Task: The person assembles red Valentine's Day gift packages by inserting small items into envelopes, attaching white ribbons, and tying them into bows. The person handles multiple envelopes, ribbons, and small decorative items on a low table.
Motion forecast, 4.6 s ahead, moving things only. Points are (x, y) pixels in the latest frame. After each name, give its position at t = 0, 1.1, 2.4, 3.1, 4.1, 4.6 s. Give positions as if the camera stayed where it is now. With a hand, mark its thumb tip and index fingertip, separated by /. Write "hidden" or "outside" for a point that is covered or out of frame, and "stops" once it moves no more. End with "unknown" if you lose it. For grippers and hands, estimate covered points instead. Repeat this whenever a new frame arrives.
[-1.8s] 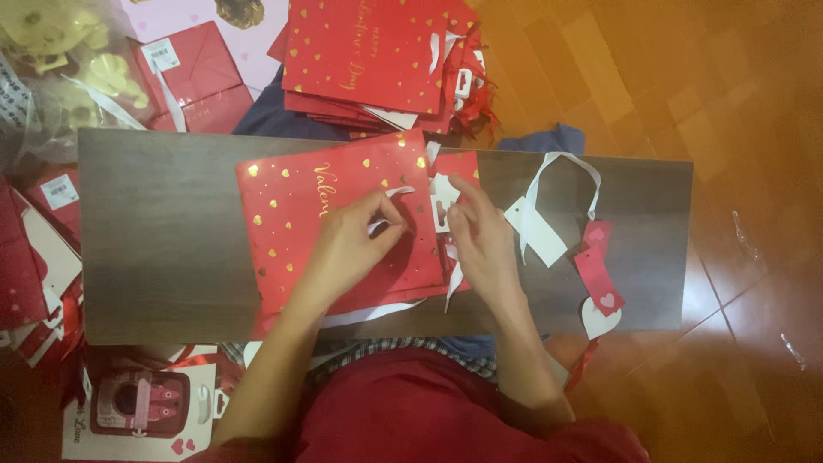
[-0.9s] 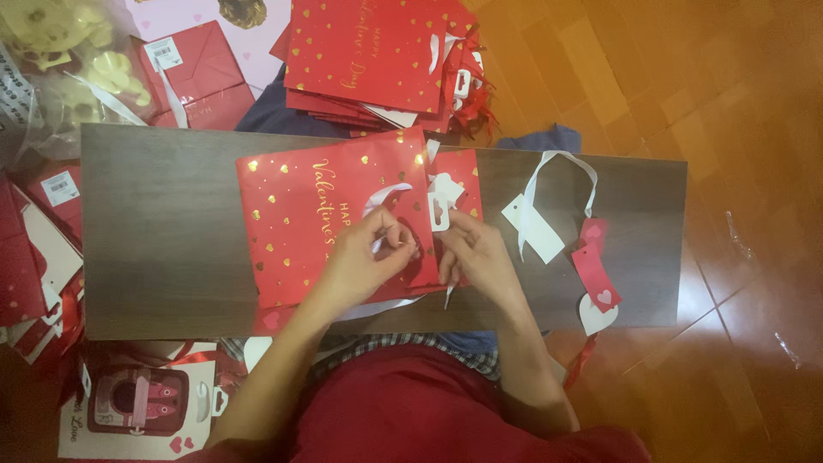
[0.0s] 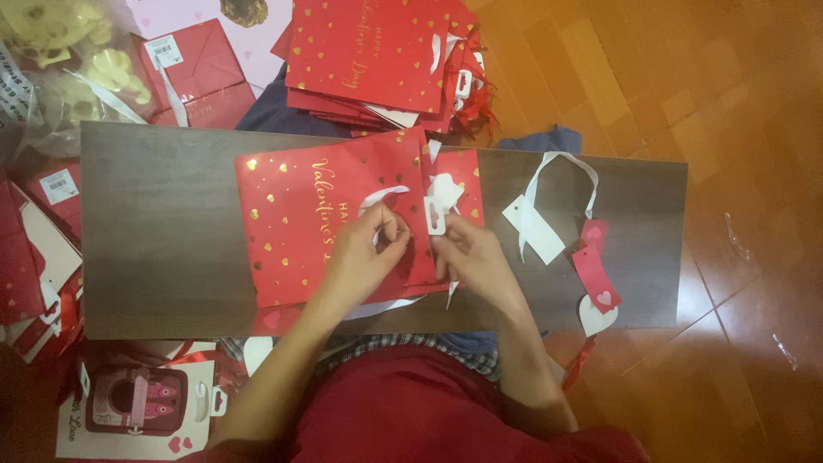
left hand: (404, 236)/(387, 240) (412, 261)/(404, 252) (404, 242)/(404, 229) (406, 247)/(404, 237) (392, 214)/(382, 181) (438, 232)/(462, 227)
right hand: (437, 242)/(426, 222) (420, 254)/(412, 230) (426, 250)/(416, 230) (424, 246)/(417, 230) (483, 214)/(481, 199) (450, 226)/(451, 206)

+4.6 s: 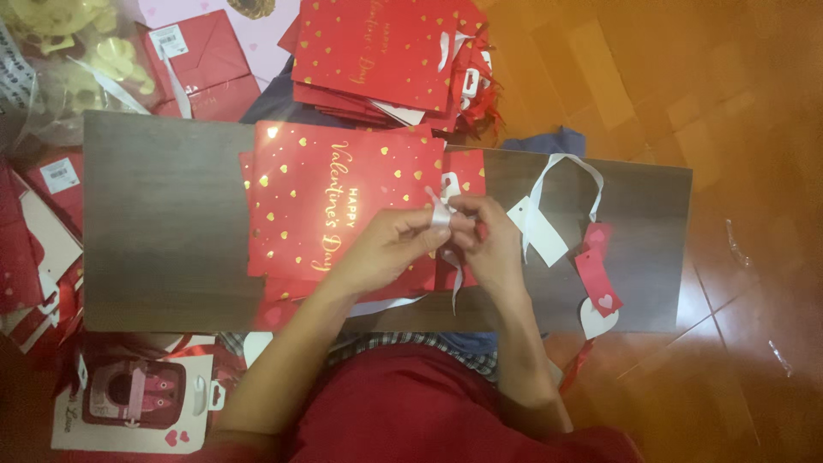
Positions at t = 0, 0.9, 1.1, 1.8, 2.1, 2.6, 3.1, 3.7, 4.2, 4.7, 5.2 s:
red Valentine's gift bag with gold hearts: (345, 206) (340, 206) (339, 206) (340, 206) (340, 205) (349, 202) (354, 190) (349, 187) (325, 178) (366, 192) (455, 65)
left hand: (443, 229)/(467, 225) (363, 180)/(393, 202) (365, 181)/(393, 200) (378, 188)/(397, 197) (382, 191)/(403, 201) (408, 207)/(428, 202) (449, 250)/(440, 196) (416, 246)/(418, 199) (382, 247)/(388, 197) (422, 284)/(431, 257) (397, 232)/(406, 217)
right hand: (454, 224)/(456, 204) (428, 206)/(427, 179) (427, 206)/(428, 189) (427, 203)/(429, 191) (461, 189)/(461, 185) (523, 176)/(519, 174) (560, 176)/(556, 170) (428, 252)/(421, 243) (497, 216)/(523, 172) (464, 221)/(453, 195) (485, 157)/(518, 118)

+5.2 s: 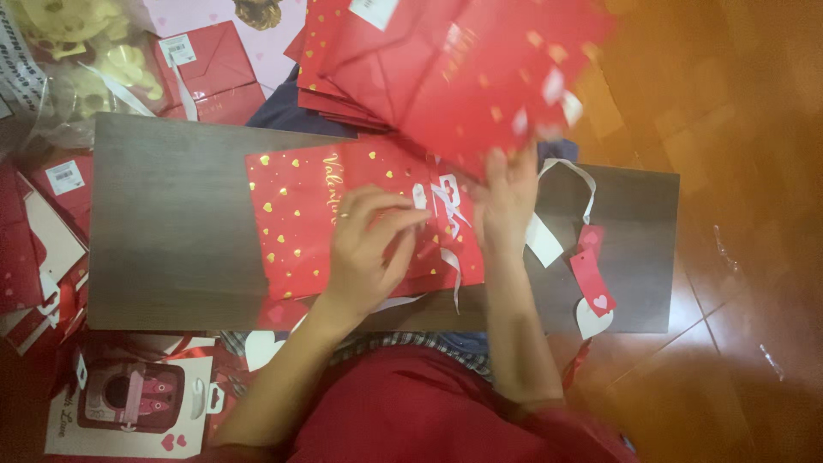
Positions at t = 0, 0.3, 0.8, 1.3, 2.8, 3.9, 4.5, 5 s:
red Valentine's gift bag with gold hearts: (469, 71) (431, 29) stops
red Valentine's gift bag with gold hearts: (328, 219) (328, 219) (351, 212) (352, 215) (359, 186) (359, 187) stops
left hand: (410, 227)/(421, 212) (411, 218)/(417, 201) (436, 224)/(433, 186) (402, 211)/(406, 178) (416, 202)/(410, 166) (419, 175)/(415, 174) (366, 156)/(384, 140) (365, 156)/(382, 141)
right hand: (494, 159)/(525, 124) (489, 159)/(502, 132) (477, 179)/(471, 166) (448, 201)/(452, 175) (431, 222)/(443, 173) (444, 189)/(443, 172) (433, 187)/(437, 179) (441, 187)/(440, 174)

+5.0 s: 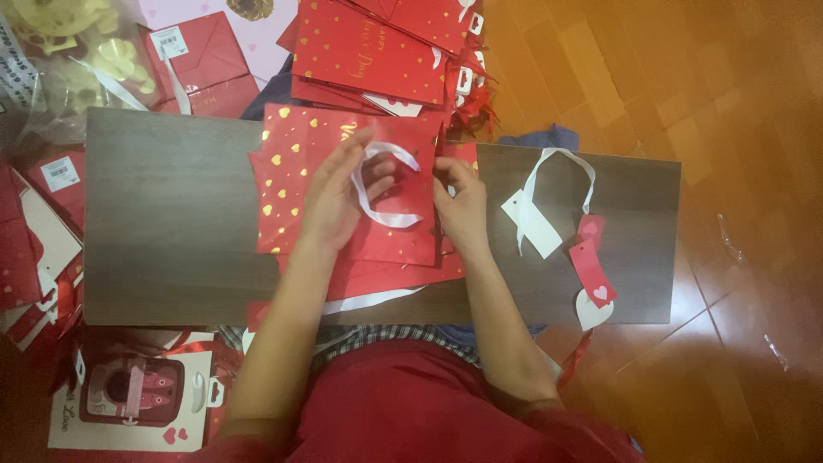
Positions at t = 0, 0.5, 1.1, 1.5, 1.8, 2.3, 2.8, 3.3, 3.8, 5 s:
red Valentine's gift bag with gold hearts: (347, 185) (345, 188) (336, 192) (367, 195) (368, 188) (373, 189) (377, 190) (370, 193) stops
left hand: (352, 148)/(370, 133) (380, 183)/(385, 160) (380, 165)/(417, 159) (352, 145)/(394, 131) (388, 163)/(424, 157) (419, 193)/(442, 175) (425, 201)/(442, 177) (429, 199)/(442, 181) (426, 197)/(441, 179) (422, 192)/(428, 171)
right hand: (432, 179)/(431, 165) (432, 180)/(432, 169) (436, 196)/(429, 182) (466, 194)/(465, 185) (491, 184)/(492, 176) (546, 173)/(545, 165) (588, 181)/(589, 170) (482, 233)/(473, 229) (446, 254)/(456, 239) (484, 258)/(484, 251)

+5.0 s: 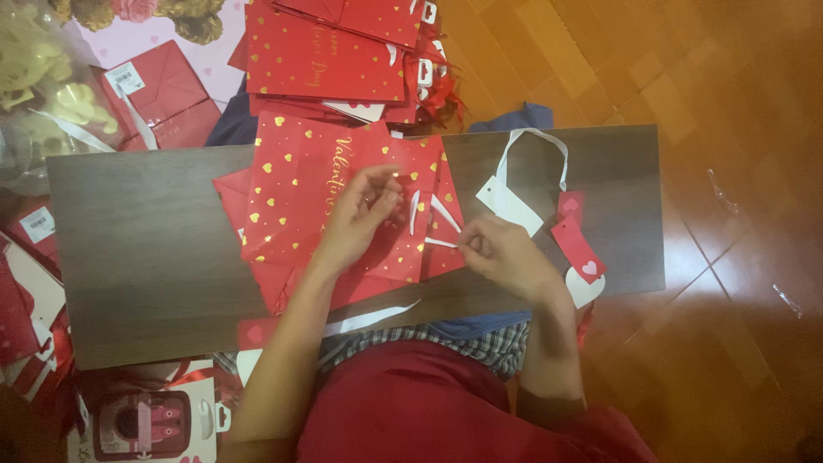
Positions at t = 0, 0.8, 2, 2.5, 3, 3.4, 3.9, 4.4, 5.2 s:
red Valentine's gift bag with gold hearts: (339, 198) (332, 201) (319, 117) (323, 43) stops
white ribbon: (516, 132) (516, 132) (516, 132) (519, 139) (476, 178) (434, 143) (440, 134) (439, 118) (453, 122)
left hand: (393, 193)/(396, 170) (406, 242)/(397, 193) (364, 222)/(367, 199) (390, 209)/(393, 193) (392, 188)/(398, 186) (386, 176)/(394, 175) (387, 178)/(391, 178) (394, 182)/(398, 183) (434, 166)/(431, 167)
right hand: (464, 251)/(464, 244) (439, 217)/(443, 193) (383, 167)/(394, 170) (502, 160)/(505, 150) (460, 182)/(461, 175) (438, 157)/(434, 153) (476, 156)/(472, 154) (403, 184)/(404, 171) (446, 163)/(456, 159)

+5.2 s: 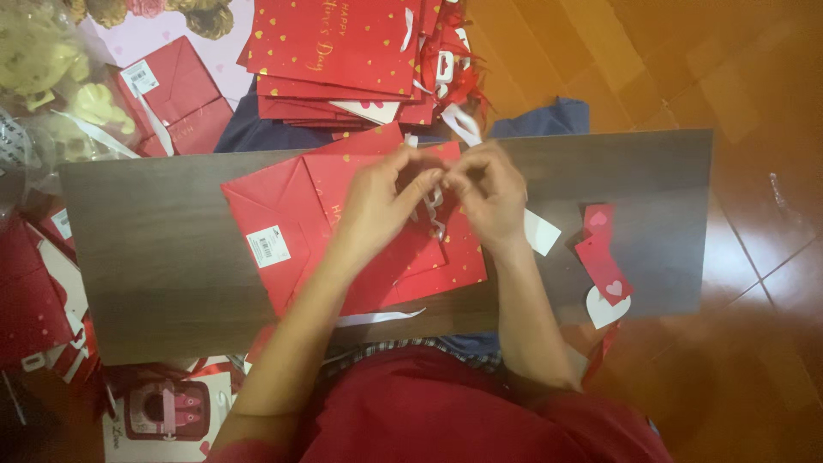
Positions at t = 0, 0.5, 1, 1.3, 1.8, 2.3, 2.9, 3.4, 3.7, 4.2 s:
red gift bag with barcode sticker: (327, 221) (319, 224) (311, 221) (295, 228) (276, 223) (236, 242) (263, 237) (263, 237) (230, 225) (207, 222)
red gift bag with gold hearts: (460, 251) (460, 251) (460, 251) (460, 251) (460, 251) (460, 251) (460, 251) (391, 219) (360, 220) (331, 216)
white ribbon: (460, 125) (473, 117) (463, 124) (448, 143) (441, 148) (464, 163) (493, 158) (455, 162) (452, 161) (440, 158)
left hand: (435, 177)/(434, 176) (408, 219)/(393, 162) (375, 227)/(360, 176) (366, 228)/(346, 169) (350, 249)/(360, 193) (307, 251)/(311, 216) (436, 238)/(431, 224) (453, 254)/(426, 223) (423, 244)/(397, 206) (389, 206)/(370, 198)
right hand: (451, 171)/(462, 166) (456, 158)/(453, 145) (444, 161)/(443, 150) (412, 202)/(412, 161) (369, 246)/(387, 238) (478, 191)/(482, 166) (473, 203)/(476, 195) (455, 209)/(460, 201) (439, 191)/(437, 194) (420, 183)/(415, 178)

